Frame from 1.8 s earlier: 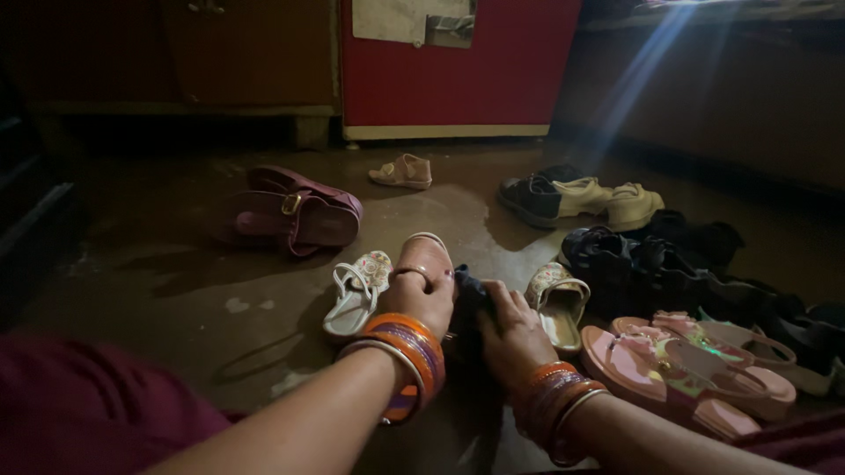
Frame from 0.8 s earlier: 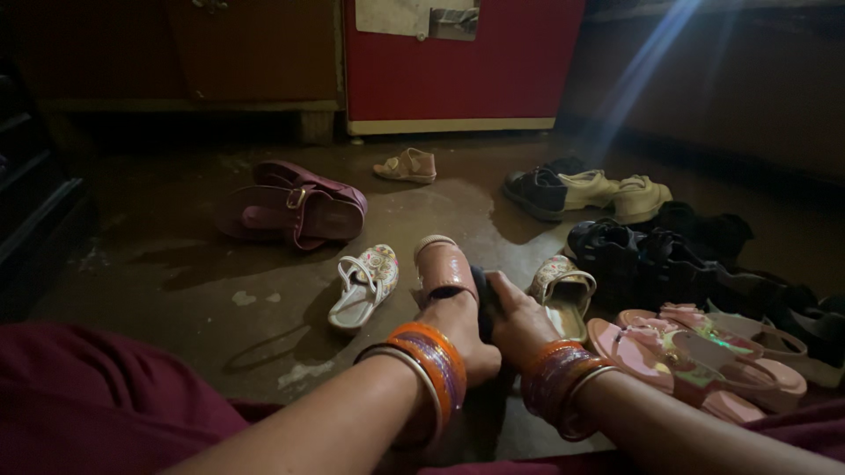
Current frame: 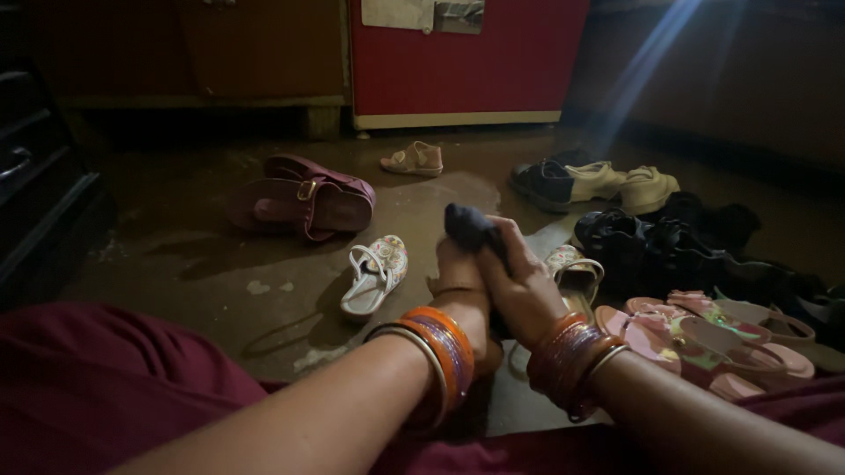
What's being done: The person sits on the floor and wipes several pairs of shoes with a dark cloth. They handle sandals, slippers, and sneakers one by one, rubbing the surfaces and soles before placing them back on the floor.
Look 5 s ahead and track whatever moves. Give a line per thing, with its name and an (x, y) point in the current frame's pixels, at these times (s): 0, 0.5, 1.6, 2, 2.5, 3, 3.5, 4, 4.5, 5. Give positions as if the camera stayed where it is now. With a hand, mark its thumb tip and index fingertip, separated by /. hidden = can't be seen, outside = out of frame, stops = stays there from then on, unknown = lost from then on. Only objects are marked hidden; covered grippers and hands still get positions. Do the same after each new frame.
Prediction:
small pink sandal with glittery gold strap: (456, 270) (452, 268) (430, 275) (455, 325) (457, 339) (443, 345) (459, 338) (463, 337) stops
dark cloth: (478, 240) (509, 310) (502, 333) (507, 349) (506, 352) (510, 351) (527, 333) (531, 376) (523, 372) (530, 379)
left hand: (494, 351)/(483, 328) (482, 338)/(475, 321) (464, 326)/(455, 308) (444, 272)/(452, 311) (437, 272)/(440, 318) (436, 313)/(404, 288) (440, 367)/(440, 293) (447, 351)/(436, 315) (438, 349)/(432, 325) (443, 331)/(434, 314)
right hand: (480, 252)/(480, 223) (510, 293)/(513, 283) (504, 315)/(502, 296) (530, 339)/(520, 310) (493, 320)/(489, 301) (506, 324)/(496, 304) (549, 273)/(529, 266) (508, 342)/(503, 322) (488, 316)/(492, 299) (501, 344)/(492, 329)

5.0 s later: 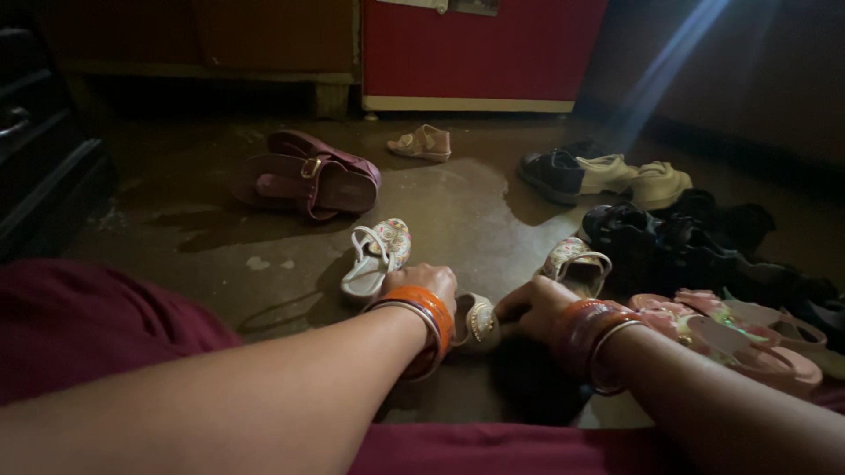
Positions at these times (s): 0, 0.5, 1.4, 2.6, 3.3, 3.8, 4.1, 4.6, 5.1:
dark cloth: (532, 369) (528, 370) (516, 357) (520, 357) (515, 354) (522, 359) (515, 356) (510, 349) (527, 350)
left hand: (446, 316)/(437, 298) (444, 335)/(432, 305) (441, 330)/(431, 301) (443, 317)/(436, 301) (445, 333)/(431, 305) (445, 333)/(433, 308) (445, 324)/(433, 300) (445, 332)/(430, 302) (449, 342)/(433, 306)
right hand: (504, 333)/(496, 317) (500, 331)/(497, 313) (491, 307)/(496, 295) (491, 304)/(495, 290) (491, 302)/(501, 281) (504, 307)/(499, 292) (490, 306)/(489, 297) (486, 296)/(490, 287) (505, 302)/(507, 291)

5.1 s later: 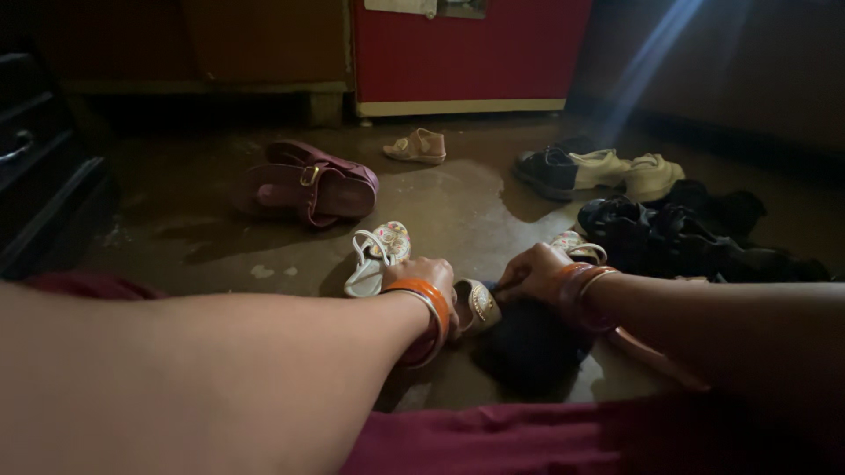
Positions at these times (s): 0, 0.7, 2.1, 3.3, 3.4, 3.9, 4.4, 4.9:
small pink sandal with glittery gold strap: (470, 309) (471, 307) (465, 324) (474, 310) (474, 312) (460, 316) (455, 320) (439, 326)
dark cloth: (528, 343) (520, 342) (525, 352) (545, 327) (542, 338) (516, 355) (500, 353) (496, 345)
left hand: (452, 335)/(435, 302) (450, 324)/(440, 300) (433, 332)/(439, 319) (459, 287)/(455, 272) (460, 288)/(456, 270) (461, 298)/(457, 282) (467, 316)/(444, 298) (442, 314)/(452, 304)
right hand: (505, 297)/(507, 287) (493, 291)/(498, 280) (517, 308)/(493, 287) (539, 274)/(547, 264) (530, 292)/(528, 275) (485, 330)/(473, 309) (479, 324)/(475, 321) (491, 304)/(493, 302)

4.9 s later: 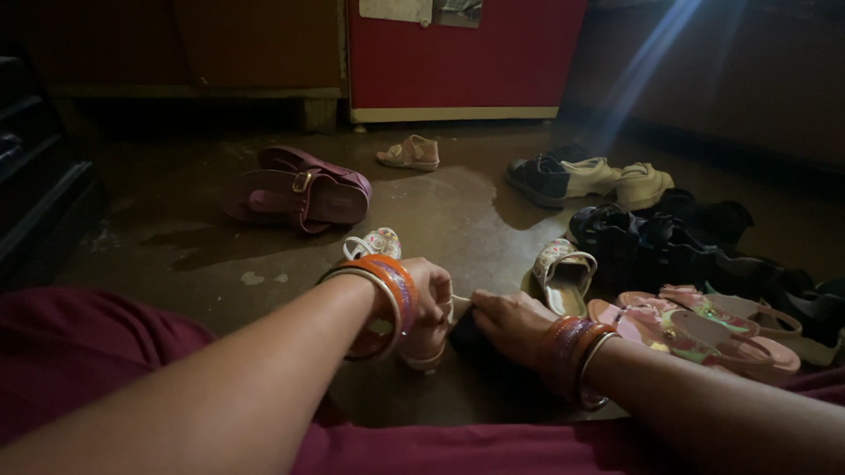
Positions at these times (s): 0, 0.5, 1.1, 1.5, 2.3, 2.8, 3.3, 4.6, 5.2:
small pink sandal with glittery gold strap: (428, 335) (431, 337) (453, 254) (489, 300) (488, 300) (480, 303) (411, 102) (475, 231) (474, 233)
dark cloth: (486, 354) (495, 349) (511, 348) (461, 363) (457, 370) (449, 378) (439, 240) (463, 311) (459, 327)
left hand: (431, 324)/(441, 313) (445, 304)/(433, 291) (421, 288)/(424, 196) (448, 296)/(422, 229) (464, 275)/(435, 286) (458, 267)/(444, 297) (392, 117)/(390, 150) (433, 212)/(442, 239) (432, 222)/(432, 238)
right hand: (479, 312)/(482, 310) (480, 296)/(481, 294) (498, 314)/(490, 292) (458, 357)/(439, 322) (456, 345)/(445, 326) (445, 365)/(424, 355) (402, 170)/(394, 165) (467, 249)/(457, 254) (425, 284)/(420, 267)

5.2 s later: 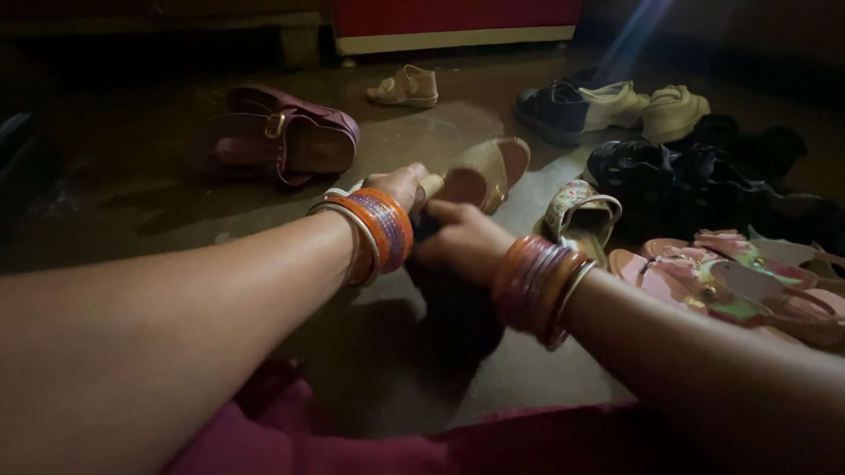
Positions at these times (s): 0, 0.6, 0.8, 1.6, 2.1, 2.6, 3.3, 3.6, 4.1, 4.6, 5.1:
small pink sandal with glittery gold strap: (473, 182) (466, 180) (475, 181) (451, 287) (461, 290) (475, 275) (473, 280) (466, 229) (449, 241) (435, 225) (455, 226)
dark cloth: (456, 301) (453, 297) (457, 308) (610, 215) (596, 258) (533, 277) (540, 296) (574, 249) (542, 267) (498, 280) (510, 272)
left hand: (422, 170)/(423, 190) (433, 184)/(418, 186) (433, 187)/(414, 182) (417, 255)/(410, 270) (488, 221)/(423, 161) (472, 325)/(453, 251) (476, 323)/(449, 257) (485, 188)/(475, 204) (412, 199)/(440, 219) (411, 196)/(438, 206) (493, 257)/(461, 204)
right hand: (412, 250)/(406, 228) (417, 252)/(416, 237) (431, 248)/(418, 236) (656, 167)/(657, 168) (605, 200)/(607, 181) (524, 248)/(504, 233) (528, 249)/(538, 247) (608, 167)/(583, 178) (556, 198)/(566, 192) (483, 212)/(479, 210) (507, 215)/(506, 212)

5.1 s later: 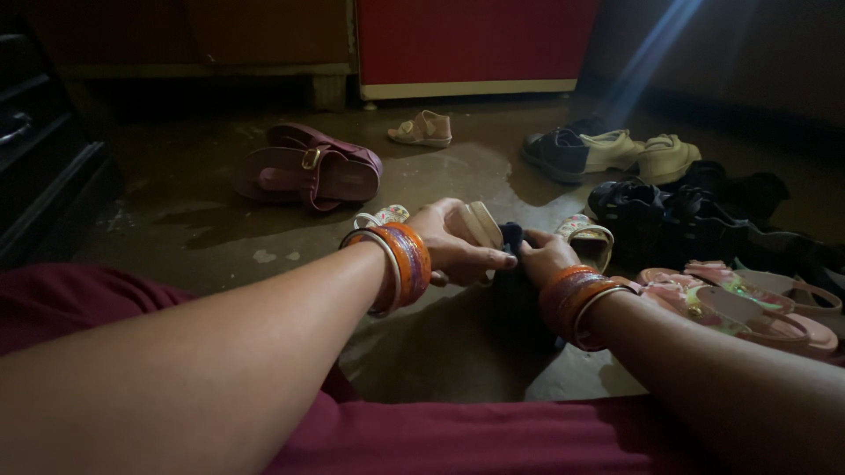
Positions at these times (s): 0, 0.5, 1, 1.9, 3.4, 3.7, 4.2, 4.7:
small pink sandal with glittery gold strap: (473, 237) (469, 237) (467, 239) (466, 234) (449, 252) (449, 244) (450, 241) (445, 247)
dark cloth: (516, 288) (514, 287) (514, 288) (512, 286) (499, 289) (490, 284) (508, 279) (537, 259)
left hand: (503, 260)/(476, 224) (497, 258)/(446, 210) (503, 253)/(489, 248) (492, 254)/(454, 239) (477, 255)/(442, 259) (477, 232)/(429, 233) (474, 224)/(435, 229) (456, 218)/(425, 234)
right hand: (515, 237)/(513, 236) (514, 238)/(515, 235) (512, 237)/(515, 237) (512, 239)/(514, 238) (496, 236)/(502, 228) (496, 229)/(488, 216) (532, 233)/(529, 233) (582, 200)/(581, 200)

